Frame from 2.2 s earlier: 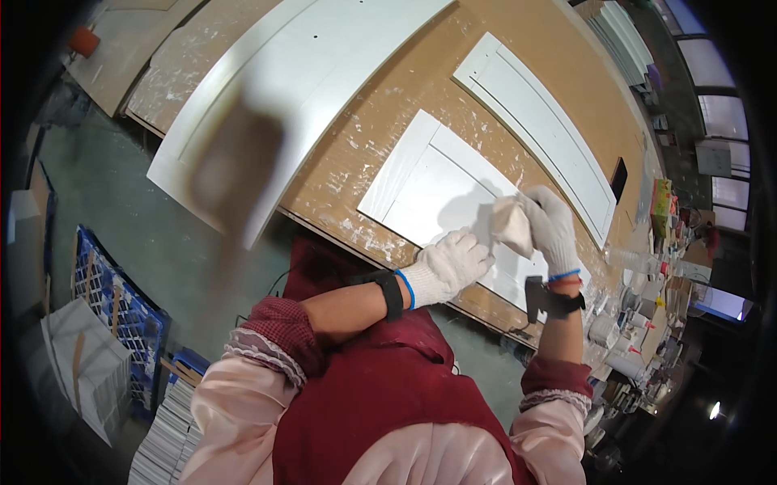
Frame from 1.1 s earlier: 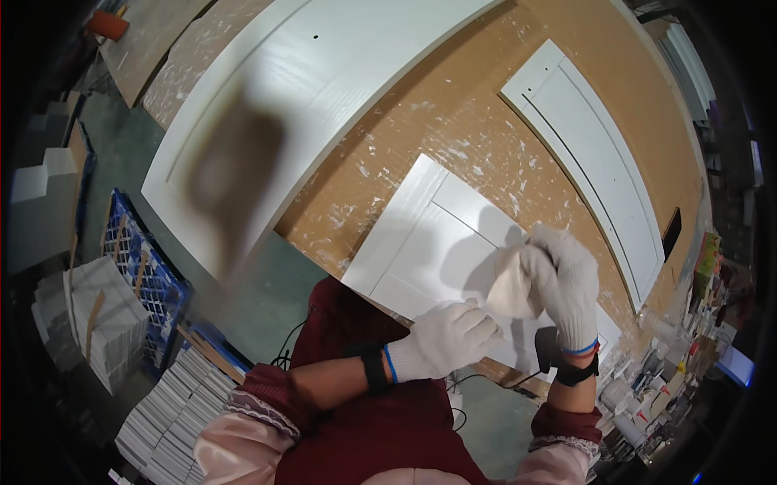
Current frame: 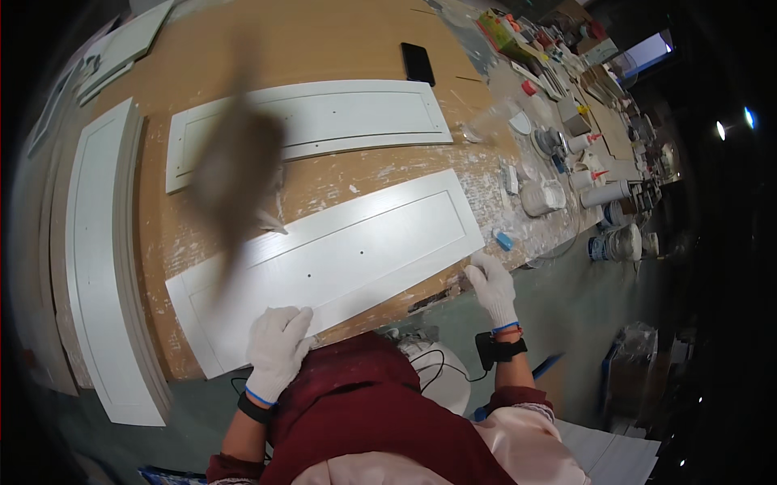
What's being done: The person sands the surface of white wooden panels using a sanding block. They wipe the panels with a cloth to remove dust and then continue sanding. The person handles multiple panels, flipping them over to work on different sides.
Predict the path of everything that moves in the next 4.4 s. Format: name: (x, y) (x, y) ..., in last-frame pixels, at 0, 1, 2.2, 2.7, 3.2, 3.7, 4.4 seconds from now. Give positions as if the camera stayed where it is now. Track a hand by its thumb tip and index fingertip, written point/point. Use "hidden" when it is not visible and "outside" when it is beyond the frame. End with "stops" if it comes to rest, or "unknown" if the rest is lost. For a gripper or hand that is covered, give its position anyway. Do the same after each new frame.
white wooden panel with two holes: (336, 263) (336, 263) (327, 278) (305, 278) (299, 272) (302, 266) (302, 265)
small metal scraper blade: (503, 170) (507, 160) hidden (293, 299) (210, 324) (185, 315) (193, 348)
left hand: (310, 342)/(306, 315) (300, 358)/(284, 323) (324, 346)/(298, 317) (322, 346)/(297, 322) (217, 378)/(209, 371) (215, 372)/(227, 377) (214, 373)/(226, 380)
right hand: (468, 267)/(473, 261) (500, 174)/(505, 170) (500, 151)/(505, 154) (319, 275)/(320, 268) (234, 302)/(236, 292) (216, 296)/(217, 289) (220, 312)/(224, 306)

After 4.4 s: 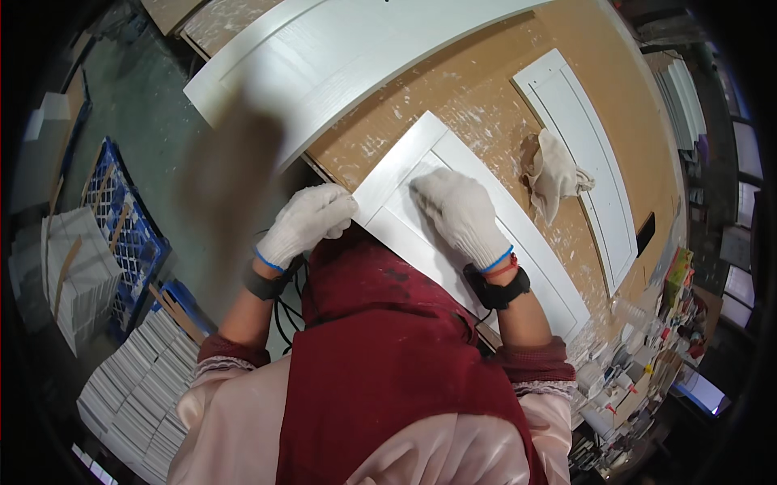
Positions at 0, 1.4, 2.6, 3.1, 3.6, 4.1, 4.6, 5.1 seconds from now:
white wooden panel with two holes: (480, 233) (466, 248) (480, 263) (486, 260) (492, 264) (494, 272) stops
blue sanding block: (557, 374) (557, 374) (557, 374) (557, 374) (557, 373) (556, 373) (563, 368) (577, 330)
small metal scraper blade: (414, 188) (488, 268) (540, 356) (541, 327) (578, 336) (580, 330) stops
left hand: (350, 204)/(345, 220) (371, 241)/(383, 195) (326, 171)/(309, 131) (352, 211)/(351, 163) (432, 281)/(468, 274) (426, 281)/(468, 265) (487, 307)/(501, 301) (486, 311)/(506, 304)
right hand: (431, 186)/(435, 187) (494, 290)/(496, 273) (530, 364)/(530, 361) (534, 339)/(535, 337) (570, 343)/(578, 337) (544, 368)/(566, 367) (549, 366)/(564, 358) (565, 331)/(572, 321)

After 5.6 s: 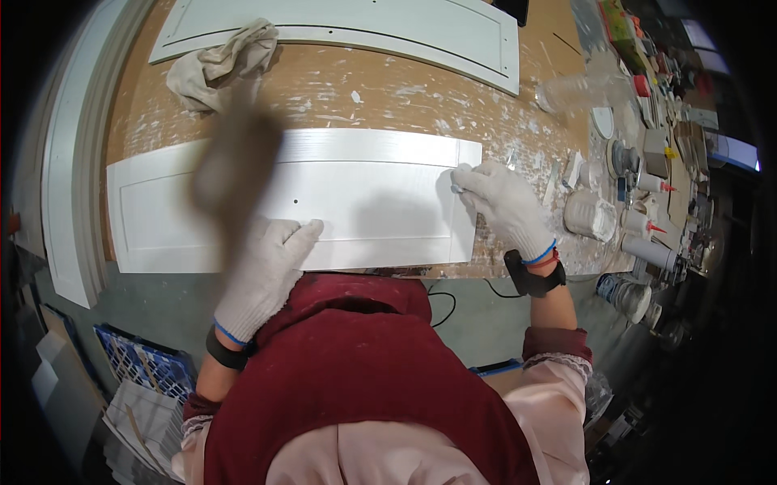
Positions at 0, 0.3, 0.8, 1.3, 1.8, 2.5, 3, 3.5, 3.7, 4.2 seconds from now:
blue sanding block: (459, 186) (453, 178) (450, 201) (453, 184) (459, 177) (453, 222) (452, 216) (453, 192) (466, 158) (471, 126)
right hand: (467, 190)/(462, 179) (462, 187)/(457, 178) (459, 205)/(450, 192) (461, 188)/(458, 180) (465, 178)/(460, 162) (460, 216)/(452, 202) (460, 219)/(452, 202) (463, 189)/(456, 173) (473, 159)/(475, 144) (476, 130)/(481, 116)

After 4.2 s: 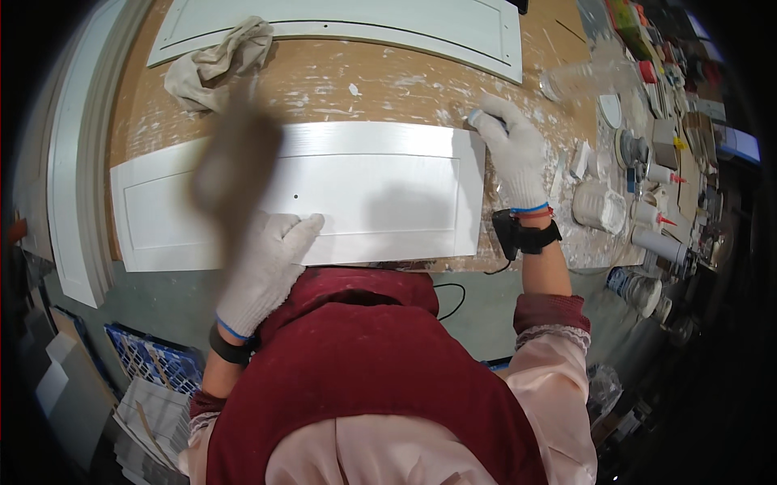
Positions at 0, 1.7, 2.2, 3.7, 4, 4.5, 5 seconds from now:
white wooden panel with two holes: (296, 195) (296, 195) (296, 195) (299, 177) (301, 177) (299, 180) (295, 180)
beige wiping cloth: (216, 67) (204, 78) (529, 177) (457, 230) (453, 171) (457, 172) (482, 179)
blue sanding block: (475, 118) (208, 204) (215, 64) (257, 47) stops
left hand: (300, 251)/(317, 224) (234, 221)/(232, 211) (253, 142)/(238, 122) (338, 126)/(348, 95) (340, 129)/(353, 90) (341, 126)/(351, 87) (346, 121)/(350, 90)
right hand: (480, 121)/(485, 107) (224, 89)/(212, 58) (530, 145)/(523, 137) (461, 196)/(464, 191) (454, 150)/(460, 151) (461, 156)/(462, 153) (481, 152)/(484, 146)

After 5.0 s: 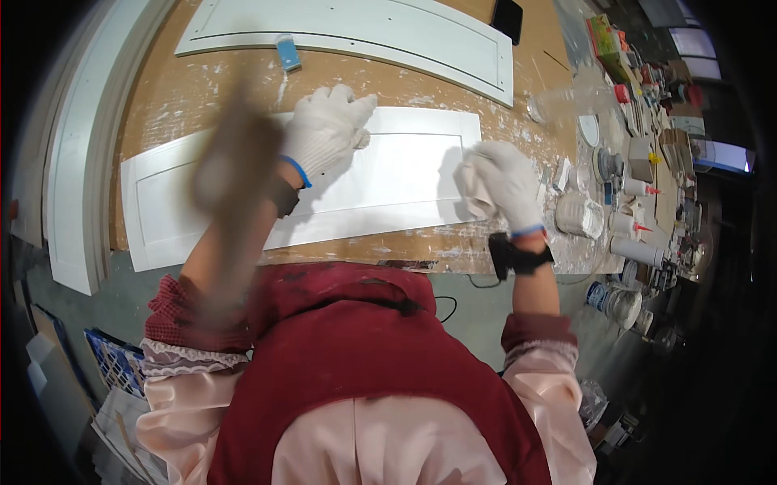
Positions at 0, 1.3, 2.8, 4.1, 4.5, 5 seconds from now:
white wooden panel with two holes: (310, 182) (308, 169) (308, 169) (280, 171) (281, 166) (275, 165)
beige wiping cloth: (476, 187) (480, 240) (334, 245) (189, 267) (189, 252) (177, 261)
left hand: (359, 131)/(363, 104) (321, 137)/(317, 105) (161, 212)/(138, 187) (149, 217)/(151, 218) (154, 211)/(156, 210) (150, 209)/(153, 212)
right hand: (475, 163)/(477, 159) (488, 214)/(492, 209) (341, 209)/(352, 206) (178, 241)/(178, 232) (177, 228)/(178, 217) (161, 236)/(165, 225)

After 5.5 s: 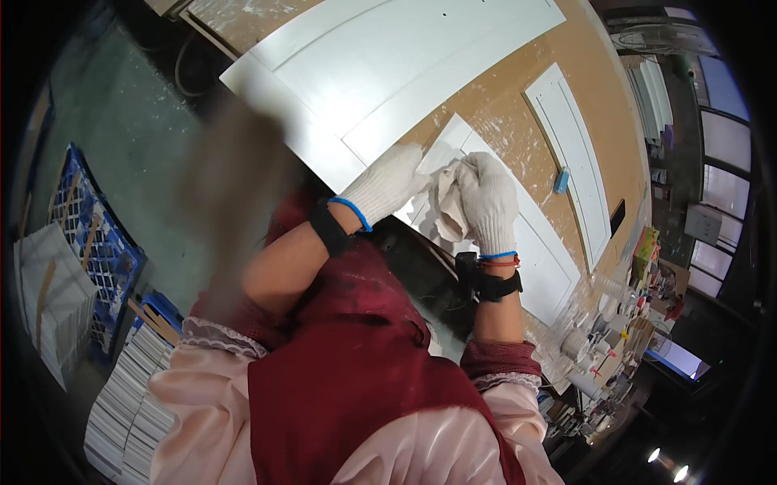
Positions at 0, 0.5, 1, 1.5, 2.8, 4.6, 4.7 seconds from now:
white wooden panel with two holes: (501, 228) (513, 231) (513, 233) (513, 244) (512, 237) (517, 265) (518, 262)
beige wiping cloth: (450, 202) (444, 142) (494, 176) (472, 201) (462, 142) (555, 349) (555, 349)
left hand: (429, 175)/(410, 171) (426, 185)/(401, 175) (405, 187)/(392, 185) (389, 195)/(371, 212) (394, 199)/(378, 221) (322, 213)/(327, 205) (314, 219)/(320, 211)
right hand: (459, 166)/(463, 163) (441, 133)/(454, 137) (504, 142)/(500, 142) (444, 169)/(451, 166) (464, 121)/(465, 123) (526, 320)/(517, 313) (527, 315)/(520, 307)

